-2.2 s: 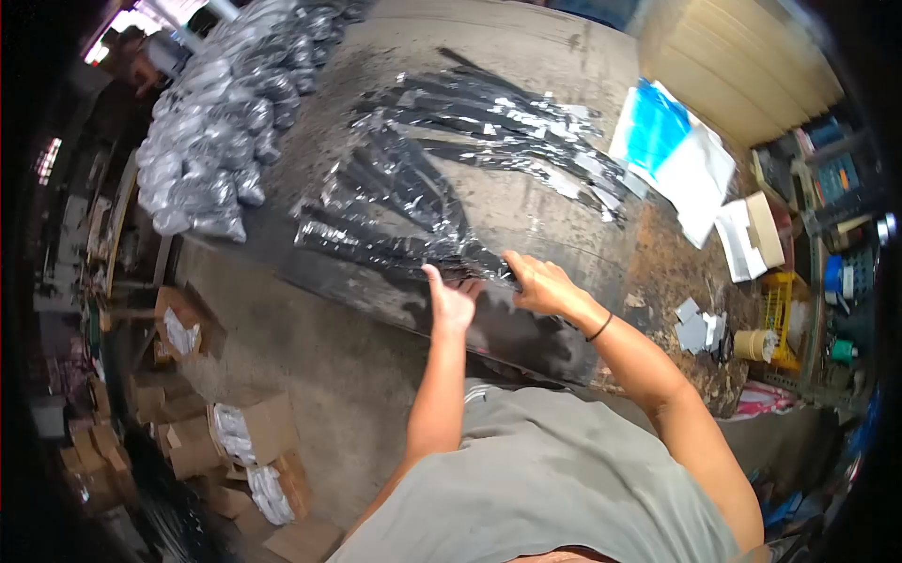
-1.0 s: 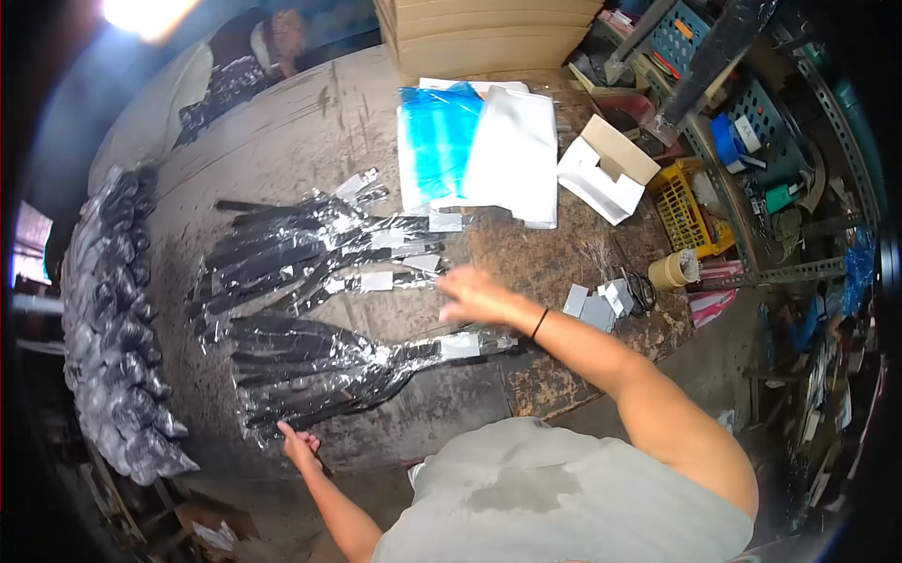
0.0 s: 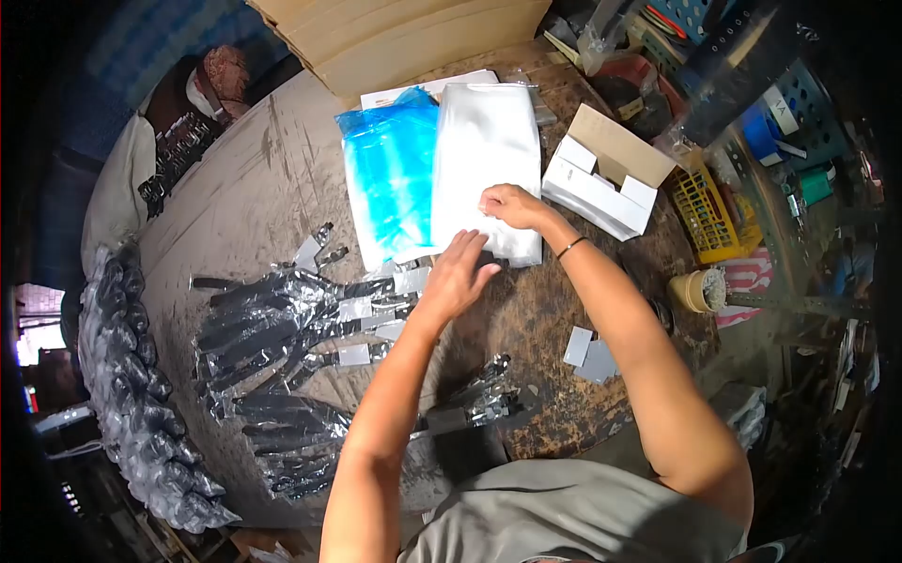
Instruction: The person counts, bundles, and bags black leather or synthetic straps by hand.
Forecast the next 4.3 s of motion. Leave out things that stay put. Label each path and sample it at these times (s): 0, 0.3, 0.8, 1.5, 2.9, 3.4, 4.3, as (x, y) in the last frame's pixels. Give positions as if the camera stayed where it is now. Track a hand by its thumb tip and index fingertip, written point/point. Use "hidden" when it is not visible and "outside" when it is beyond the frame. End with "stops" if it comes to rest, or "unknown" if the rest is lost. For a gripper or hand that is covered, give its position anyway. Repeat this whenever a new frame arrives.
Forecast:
clear plastic bag: (488, 169) (491, 163) (500, 201) (254, 448) (216, 497) (249, 463) (365, 210)
left hand: (495, 266)/(482, 235) (509, 244)/(493, 199) (482, 226)/(419, 152) (172, 537)/(179, 529) (188, 523)/(186, 518) (185, 529)/(181, 524) (338, 446)/(305, 420)
right hand: (485, 208)/(486, 209) (501, 161)/(498, 173) (438, 281)/(473, 218) (285, 460)/(275, 431) (179, 533)/(177, 529) (230, 486)/(192, 467) (539, 277)/(518, 240)

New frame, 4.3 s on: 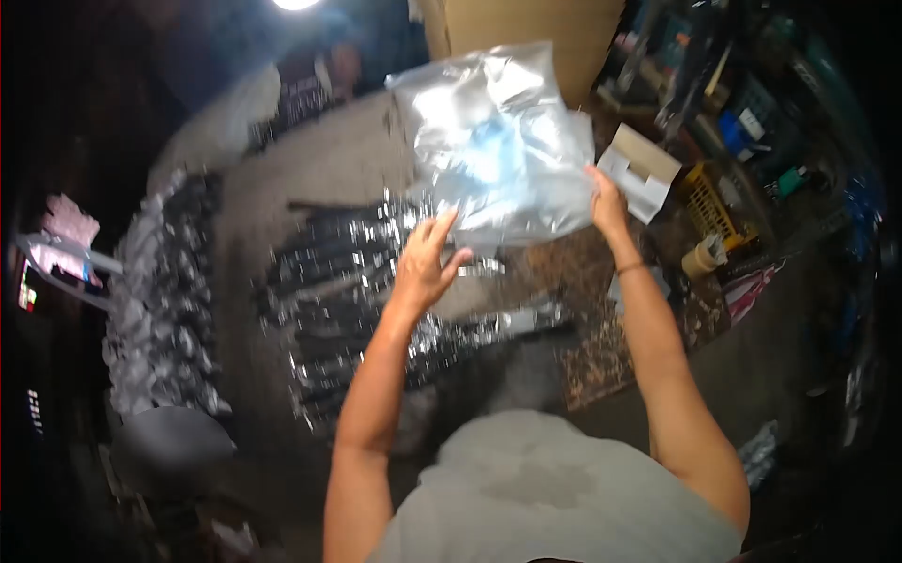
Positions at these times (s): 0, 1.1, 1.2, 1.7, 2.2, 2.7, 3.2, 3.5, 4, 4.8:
bundle of black straps in clear sleeves: (430, 345) (409, 346) (406, 348) (383, 374) (333, 373) (256, 352) (248, 354) (252, 399) (261, 436) (260, 444)
clear plastic bag: (493, 148) (539, 231) stops
left hand: (468, 251)/(454, 218) (448, 362)/(442, 348) (434, 364)/(434, 351) (406, 387)/(411, 344) (318, 421)/(293, 340) (246, 378)/(200, 307) (170, 424)/(177, 313) (172, 455)/(181, 353) (166, 496)/(182, 405) (187, 510)/(189, 417)
right hand: (599, 189)/(588, 165) (472, 355)/(472, 332) (462, 354)/(462, 331) (431, 392)/(438, 365) (382, 403)/(378, 362) (310, 402)/(298, 311) (235, 345)/(214, 310) (231, 395)/(209, 363) (244, 436)/(208, 412) (260, 472)/(218, 425)

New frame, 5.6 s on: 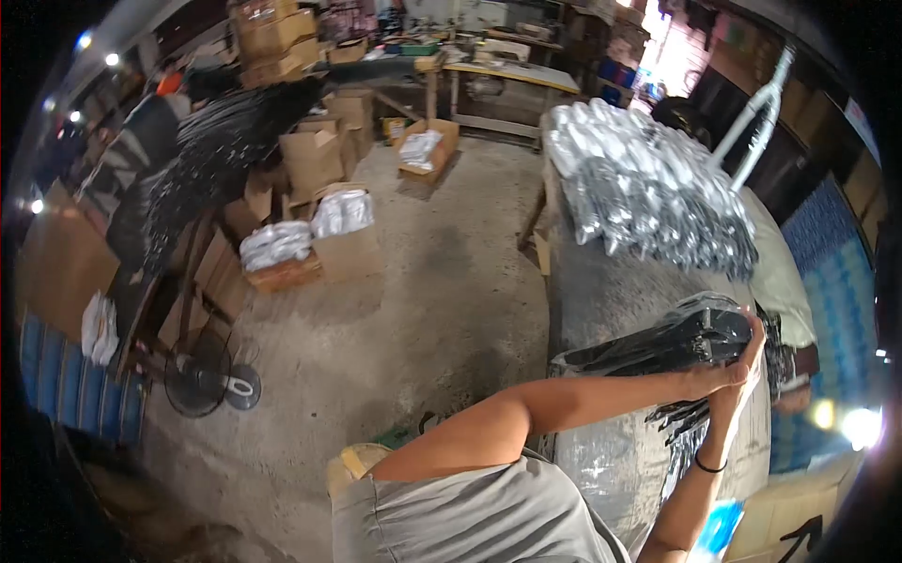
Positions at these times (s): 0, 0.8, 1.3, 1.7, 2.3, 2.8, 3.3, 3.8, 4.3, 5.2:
bundle of black straps in clear sleeves: (684, 348) (732, 369) (765, 440) (766, 461) (754, 447) (767, 423) (776, 427) (780, 433) (786, 438) (762, 437)
left hand: (739, 362)/(752, 362) (739, 324)/(750, 272) (750, 444)/(771, 417) (750, 475)/(774, 446) (736, 452)/(757, 436) (743, 422)/(763, 419) (742, 430)/(759, 434) (742, 446)/(758, 447) (751, 470)/(761, 469) (730, 460)/(747, 450)
right hand: (726, 340)/(750, 311) (756, 367)/(776, 331) (792, 425)/(811, 402) (793, 442)/(807, 418) (796, 431)/(807, 394) (812, 407)/(826, 361) (822, 411)/(835, 370) (820, 419)/(836, 381) (825, 401)/(843, 380) (803, 411)/(824, 383)

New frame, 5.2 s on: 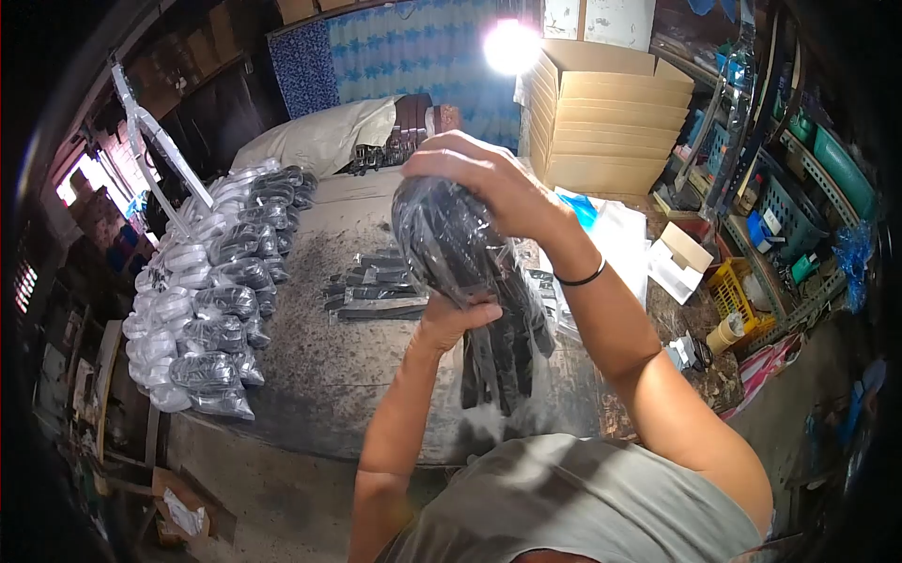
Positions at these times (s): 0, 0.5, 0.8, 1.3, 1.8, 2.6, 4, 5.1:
bundle of black straps in clear sleeves: (471, 277) (470, 247) (473, 245) (459, 263) (478, 258) (469, 277) (460, 273) (444, 254)
left hand: (493, 312)/(485, 274) (493, 308)/(437, 238) (513, 285)/(437, 227) (372, 266)/(422, 228) (425, 291)/(465, 251) (481, 312)/(472, 266) (461, 277)/(462, 246) (484, 296)/(478, 257)
right hand: (448, 208)/(412, 172) (472, 172)/(457, 124) (456, 158)/(429, 124) (448, 180)/(428, 132) (458, 193)/(435, 141) (423, 176)/(387, 168) (399, 171)/(358, 143) (413, 152)/(379, 135)

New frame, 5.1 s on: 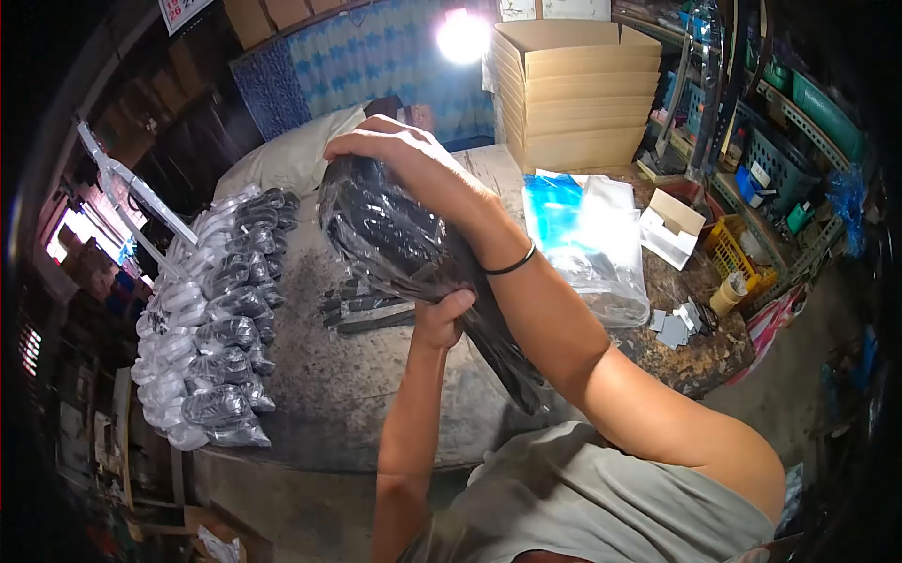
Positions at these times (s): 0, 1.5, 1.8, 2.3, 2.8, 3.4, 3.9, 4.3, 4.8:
bundle of black straps in clear sleeves: (420, 260) (422, 272) (421, 282) (427, 265) (450, 241) (408, 285) (410, 364) (439, 348) (490, 312)
left hand: (469, 296)/(459, 256) (453, 291)/(436, 257) (452, 298)/(429, 260) (464, 286)/(435, 252) (483, 268)/(451, 225) (487, 330)/(491, 284) (492, 430)/(483, 321) (498, 428)/(500, 337) (504, 415)/(525, 370)
right hand: (372, 164)/(334, 153) (471, 264)/(473, 258) (468, 297)/(469, 282) (476, 275)/(474, 267) (515, 255)/(516, 246) (599, 304)/(529, 302) (598, 306)/(533, 282) (585, 302)/(528, 281) (561, 324)/(510, 317)

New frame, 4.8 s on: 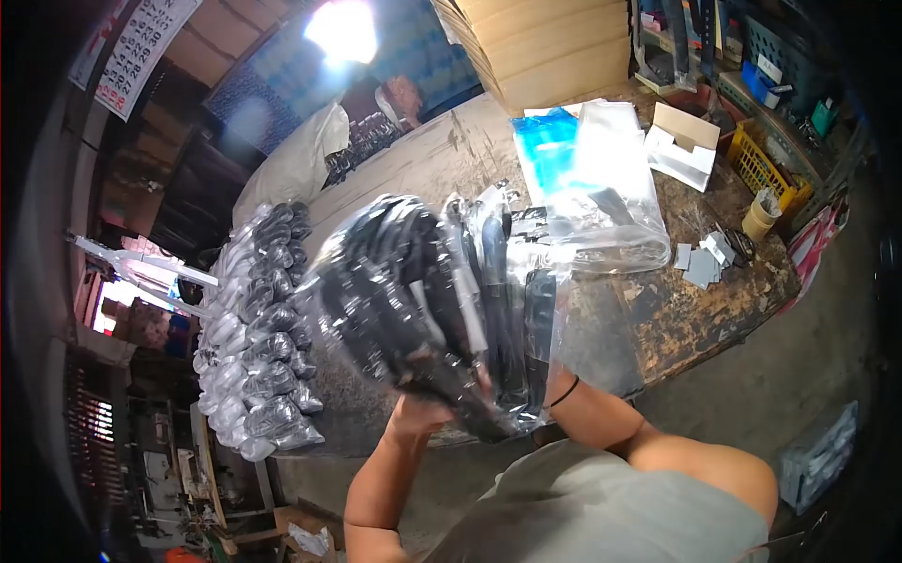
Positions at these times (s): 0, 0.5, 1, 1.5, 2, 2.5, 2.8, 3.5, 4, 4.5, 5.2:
bundle of black straps in clear sleeves: (437, 310) (476, 321) (474, 317) (462, 355) (464, 379) (457, 386) (452, 391) (451, 398) (448, 395) (461, 374) (536, 350)
left hand: (443, 423)/(473, 370) (480, 413)/(489, 356) (476, 399)/(472, 347) (385, 385)/(442, 319) (406, 405)/(452, 344) (400, 410)/(436, 353) (404, 412)/(443, 356) (403, 415)/(445, 363) (408, 409)/(453, 361) (423, 390)/(459, 357) (532, 353)/(495, 309)
right hand: (537, 299)/(476, 302) (548, 299)/(499, 303) (560, 290)/(505, 295) (516, 329)/(491, 314) (474, 365)/(483, 316) (473, 350)/(479, 325) (473, 356)/(470, 326) (468, 393)/(485, 320) (474, 391)/(482, 320) (472, 365)/(480, 304) (554, 349)/(531, 324)

